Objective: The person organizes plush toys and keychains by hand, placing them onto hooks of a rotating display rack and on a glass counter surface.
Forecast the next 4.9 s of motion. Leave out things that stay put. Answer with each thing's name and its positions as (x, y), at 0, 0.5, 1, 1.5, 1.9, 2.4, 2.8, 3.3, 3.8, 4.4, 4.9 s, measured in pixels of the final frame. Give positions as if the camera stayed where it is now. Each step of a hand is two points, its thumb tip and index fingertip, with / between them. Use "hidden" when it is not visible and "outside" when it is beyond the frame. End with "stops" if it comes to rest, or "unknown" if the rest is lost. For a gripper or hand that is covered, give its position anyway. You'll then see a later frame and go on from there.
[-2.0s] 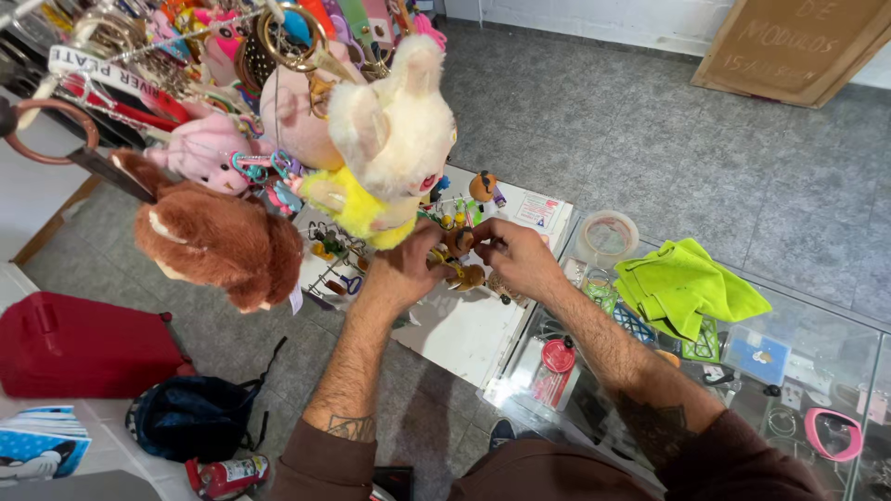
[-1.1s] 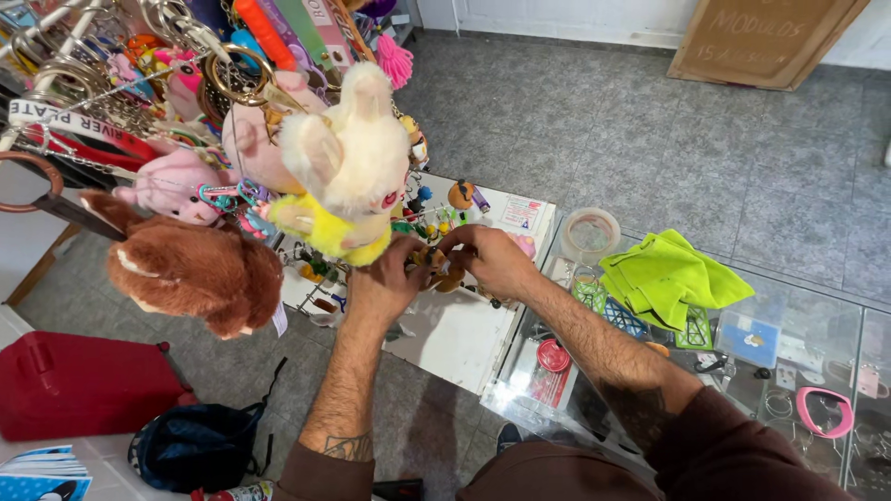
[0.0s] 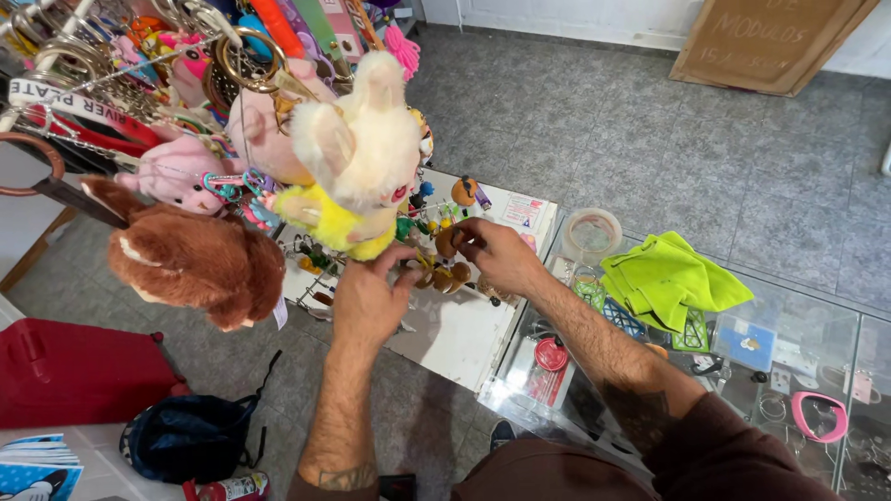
capybara figure with sunglasses: (448, 242) (434, 259) (425, 265) (420, 273) (418, 273) (425, 279) stops
left hand: (416, 275)/(414, 255) (439, 272)/(437, 222) (430, 277)/(427, 247) (433, 285)/(426, 249) (441, 293)/(421, 245) (496, 412)/(500, 393) (476, 451)/(467, 461) outside outside (503, 433)/(507, 426) (605, 448)/(607, 446)
right hand: (463, 243)/(457, 231) (448, 252)/(440, 242) (438, 285)/(444, 252) (435, 287)/(438, 255) (445, 289)/(446, 254) (538, 388)/(532, 381) outside outside outside outside outside

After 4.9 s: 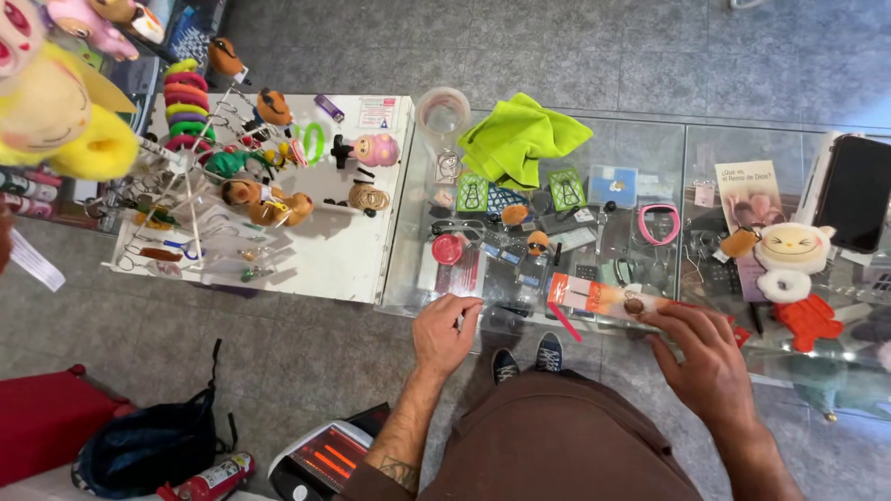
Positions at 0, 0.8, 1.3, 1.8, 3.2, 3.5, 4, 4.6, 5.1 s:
small black ring: hidden hidden hidden hidden (347, 291) (301, 266) (261, 292) (247, 315) (257, 311)
left hand: (477, 306)/(479, 304) (435, 252)/(407, 227) (477, 261)/(474, 250) (531, 374)/(513, 354) (196, 263)/(191, 258) (186, 257)/(178, 245) (227, 317)/(230, 303) (225, 318)/(245, 321) (238, 316)/(254, 315)
right hand: (651, 337)/(648, 315) (677, 321)/(671, 313) (652, 327)/(638, 309) (537, 383)/(514, 361) (333, 306)/(324, 291) (285, 283)/(279, 254) (244, 307)/(231, 281) (209, 334)/(196, 313) (219, 326)/(210, 311)

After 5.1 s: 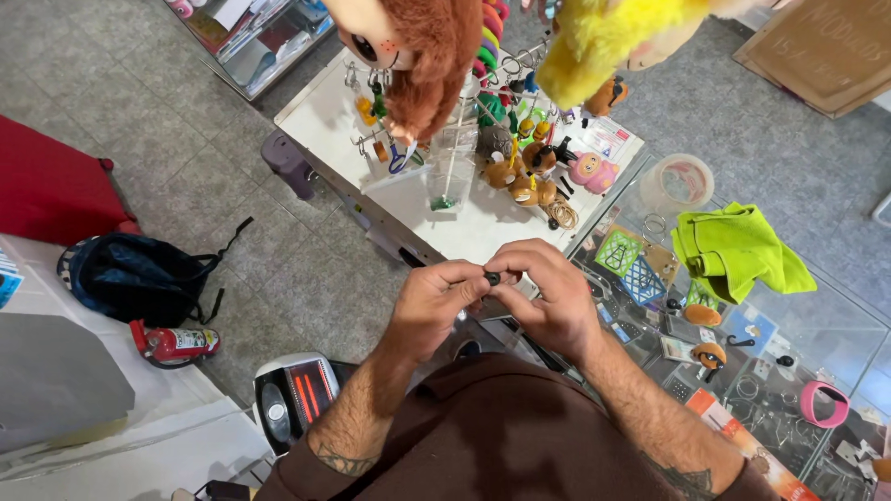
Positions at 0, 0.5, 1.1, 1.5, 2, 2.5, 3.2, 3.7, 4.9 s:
capybara figure with sunglasses: (606, 95) (606, 95) (606, 95) (606, 95) (606, 95) (606, 95) (606, 95) (606, 95) (611, 132)
small black ring: (491, 278) (487, 281) (489, 274) (473, 269) (444, 191) (444, 200) (442, 205) (440, 209) hidden
left hand: (491, 278)/(496, 283) (487, 279)/(488, 277) (485, 272)/(499, 280) (467, 263)/(480, 288) (435, 218)/(448, 210) (442, 207)/(449, 206) (440, 214)/(452, 216) (439, 249)/(455, 252) (575, 165)/(574, 146)
right hand: (486, 283)/(490, 265) (484, 286)/(488, 275) (493, 286)/(495, 247) (464, 280)/(465, 257) (445, 190)/(443, 175) (443, 207)/(456, 192) (441, 208)/(444, 202) (615, 178)/(639, 137) (588, 149)/(588, 120)

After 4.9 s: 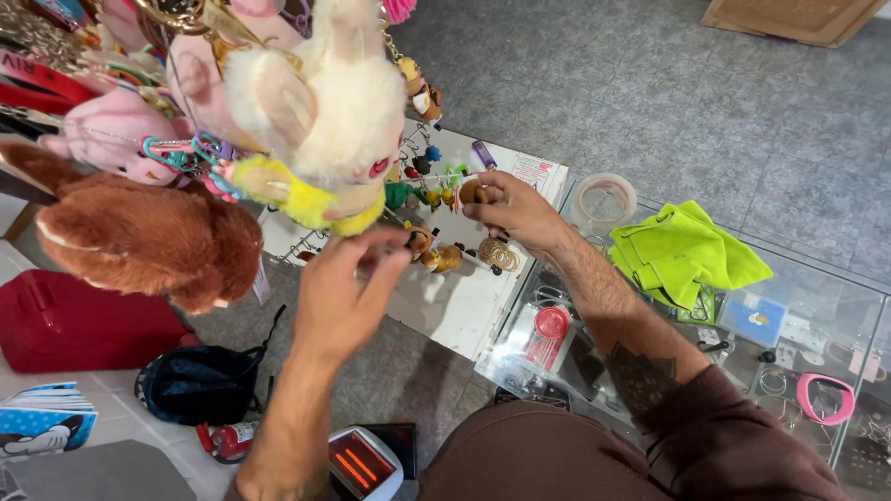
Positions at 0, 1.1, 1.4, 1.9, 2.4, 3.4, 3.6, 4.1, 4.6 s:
capybara figure with sunglasses: (477, 193) (461, 162) (458, 167) (453, 162) (456, 160) (454, 156) (455, 156) (457, 158) (460, 161)
left hand: (403, 255)/(403, 237) (471, 172)/(470, 149) (466, 180)/(466, 156) (461, 174)/(467, 151) (464, 174)/(467, 140) (458, 169)/(456, 140) (462, 171)/(461, 141) (463, 180)/(456, 136) (400, 247)/(394, 203)
right hand: (463, 212)/(467, 182) (465, 185)/(464, 195) (464, 187)/(462, 196) (460, 183)/(458, 193) (460, 189)/(464, 192) (462, 186)/(465, 183) (466, 184)/(469, 177) (480, 186)/(478, 177) (517, 282)/(509, 282)

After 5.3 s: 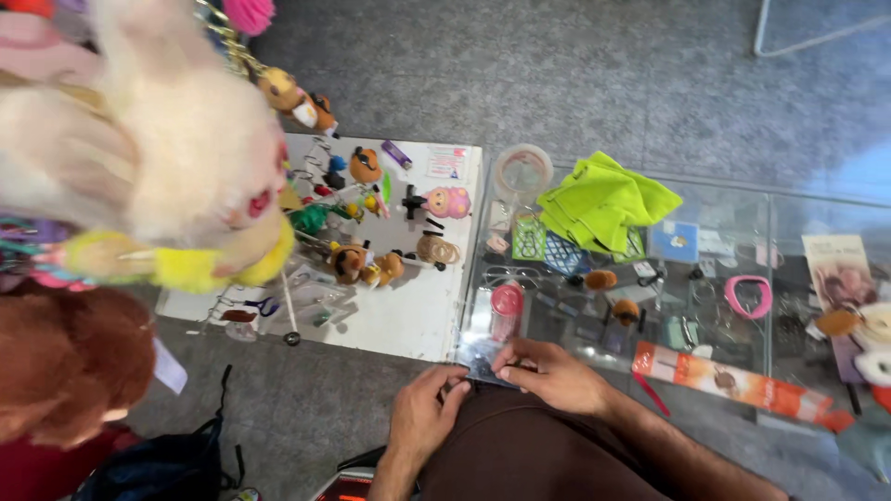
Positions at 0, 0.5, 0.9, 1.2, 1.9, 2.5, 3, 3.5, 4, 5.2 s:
bunch of gold rings: (437, 250) (437, 250) (437, 250) (437, 250) (451, 251) hidden hidden (428, 243) (431, 245) (522, 295)
left hand: (464, 387)/(466, 373) (531, 397)/(536, 390) (585, 412)/(586, 405) (625, 452)/(622, 445) (460, 263)/(444, 253) (429, 238)/(425, 237) (427, 231)/(417, 236) (429, 256)/(414, 243) (430, 260)/(415, 250) (550, 311)/(527, 295)
right hand: (500, 372)/(496, 375) (625, 405)/(618, 401) (759, 399)/(761, 387) (766, 409)/(762, 393) (776, 407)/(781, 394) (742, 382)/(745, 375) (754, 395)/(754, 384) (763, 398)/(761, 391) (763, 398)/(761, 390) (749, 388)/(756, 376)

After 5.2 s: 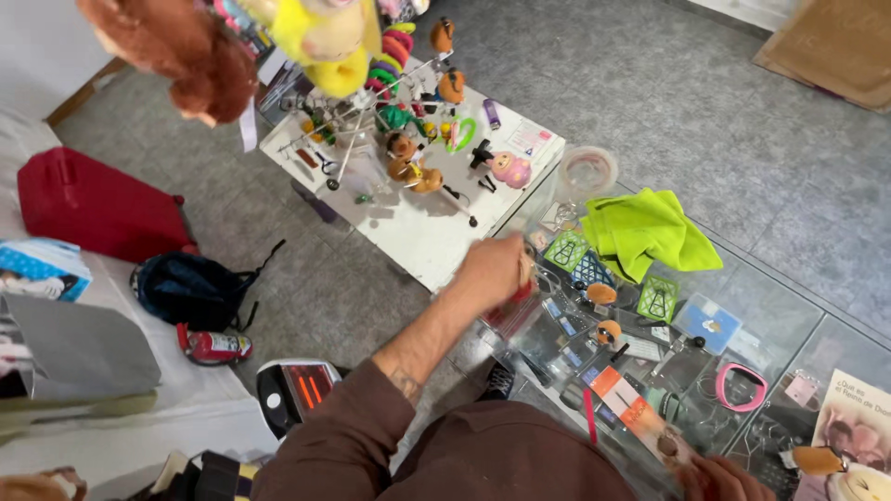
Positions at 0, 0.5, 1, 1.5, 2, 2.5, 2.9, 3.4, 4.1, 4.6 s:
bunch of gold rings: (526, 264) (525, 293) (523, 321) (522, 347) (521, 346) (526, 352) (522, 350) stops
white rotating wire display rack: (359, 102) (359, 102) (359, 102) (359, 102) (362, 105) (356, 104) (356, 110) (353, 118) stops
left hand: (536, 276)/(527, 257) (535, 423)/(537, 381) (528, 387)/(515, 371) (260, 188)/(270, 190) (262, 160)/(260, 149) (296, 179)/(289, 172) (334, 193)/(332, 185) (366, 186)/(366, 176) (371, 177)/(372, 159) (381, 174)/(368, 141)
right hand: (687, 463)/(700, 458) (545, 417)/(539, 365) (540, 355)/(523, 356) (539, 326)/(530, 338) (537, 330)/(529, 340) (541, 328)/(532, 343) (535, 329)/(529, 344) (533, 328)/(515, 339) (532, 327)/(524, 343) (534, 326)/(525, 341)

